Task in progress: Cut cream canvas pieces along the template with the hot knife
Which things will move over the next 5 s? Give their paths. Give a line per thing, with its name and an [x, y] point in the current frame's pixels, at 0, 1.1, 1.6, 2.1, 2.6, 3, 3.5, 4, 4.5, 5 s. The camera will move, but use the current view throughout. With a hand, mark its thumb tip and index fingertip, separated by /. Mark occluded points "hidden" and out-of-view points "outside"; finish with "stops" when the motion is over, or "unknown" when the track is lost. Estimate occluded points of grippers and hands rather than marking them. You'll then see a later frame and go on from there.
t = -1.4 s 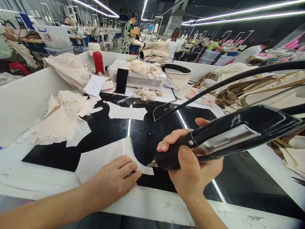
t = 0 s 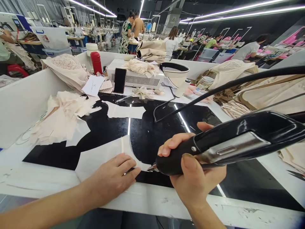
black hot knife: [226, 143] [200, 120] [193, 120] [186, 124] [186, 129] [187, 133] [190, 131] [196, 133] [206, 133] [215, 152]
cream fabric piece: [111, 159] [119, 171] [115, 171] [114, 172] [113, 172] [113, 173] [113, 174] [120, 168] [122, 164] [118, 167]
left hand: [135, 174]/[139, 169] [127, 155]/[133, 153] [130, 167]/[144, 158] [130, 169]/[142, 157] [130, 173]/[143, 155] [130, 173]/[148, 153] [131, 173]/[149, 155] [124, 158]/[126, 156] [122, 150]/[129, 150] [127, 148]/[129, 148]
right hand: [182, 152]/[200, 125] [169, 124]/[182, 122] [162, 128]/[175, 120] [159, 130]/[170, 120] [156, 135]/[168, 128] [153, 141]/[165, 125] [153, 139]/[166, 126] [155, 140]/[175, 130] [169, 138]/[187, 116] [181, 153]/[197, 128]

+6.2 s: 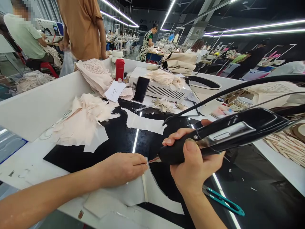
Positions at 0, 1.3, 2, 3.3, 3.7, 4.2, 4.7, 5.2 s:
black hot knife: [222, 137] [217, 138] [224, 146] [248, 160] [238, 161] [248, 169] [293, 192] [292, 206]
cream fabric piece: [136, 191] [135, 190] [134, 190] [134, 192] [140, 188] [140, 185] [140, 188] [129, 171]
left hand: [141, 169]/[145, 170] [141, 168]/[145, 170] [141, 171]/[145, 172] [146, 179]/[149, 175] [145, 188]/[146, 188] [144, 189]/[150, 189] [144, 188]/[151, 187] [145, 192]/[150, 192]
right hand: [184, 134]/[204, 122] [181, 137]/[202, 124] [184, 143]/[206, 131] [204, 158]/[229, 142] [198, 164]/[221, 144] [203, 171]/[226, 149] [239, 193]/[267, 167] [235, 203]/[261, 176]

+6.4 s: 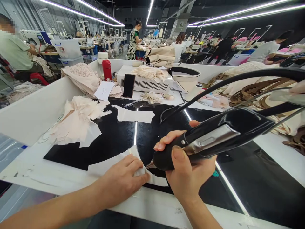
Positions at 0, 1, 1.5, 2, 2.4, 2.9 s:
black hot knife: [210, 139] [220, 109] stops
cream fabric piece: [125, 162] [130, 168] [127, 177] [123, 191] stops
teal thread snips: [215, 174] [190, 159] [178, 162] [161, 166] [142, 169] [142, 171]
left hand: [141, 174]/[148, 176] [131, 147]/[131, 150] [141, 155]/[132, 154] [143, 165]/[136, 165] [147, 169]/[138, 168] [147, 170]/[137, 171]
right hand: [171, 141]/[190, 124] [192, 166]/[189, 154] unknown

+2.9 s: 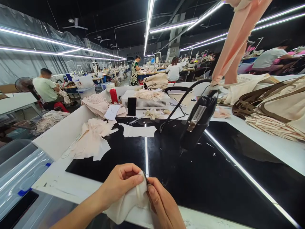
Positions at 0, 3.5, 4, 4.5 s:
cream fabric piece: [130, 200] [141, 174] [138, 151] [142, 135]
teal thread snips: [146, 180] [205, 179] stops
left hand: [148, 177]/[143, 182] [129, 161]/[133, 165] [132, 133]/[126, 141] unknown
right hand: [148, 184]/[140, 189] [141, 159]/[140, 163] [131, 143]/[134, 143] [147, 129]/[151, 130]

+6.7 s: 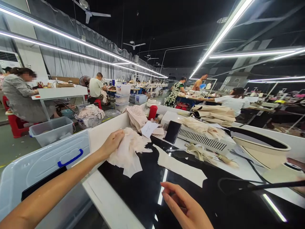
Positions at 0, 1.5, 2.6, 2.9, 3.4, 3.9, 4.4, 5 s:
cream fabric piece: [123, 145] [154, 193] [154, 201] [157, 203] [159, 206] [158, 204] [160, 206] [161, 205]
left hand: [124, 135]/[122, 140] [164, 182]/[160, 189] outside outside outside outside outside outside
right hand: [163, 192]/[159, 185] [162, 204]/[160, 211] [187, 209]/[178, 201] unknown

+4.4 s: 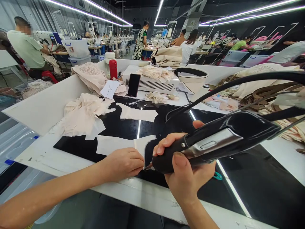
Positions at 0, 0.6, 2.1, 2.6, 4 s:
black hot knife: [212, 141] [206, 140] [204, 140] [201, 140] [201, 134]
left hand: [143, 166]/[143, 169] [143, 164]/[145, 166] [140, 163]/[143, 163] [138, 163]/[143, 164] [137, 163]/[143, 163]
right hand: [174, 148]/[195, 123] [167, 148]/[189, 123] [167, 144]/[188, 123] [167, 144]/[187, 123] [166, 138]/[188, 120]

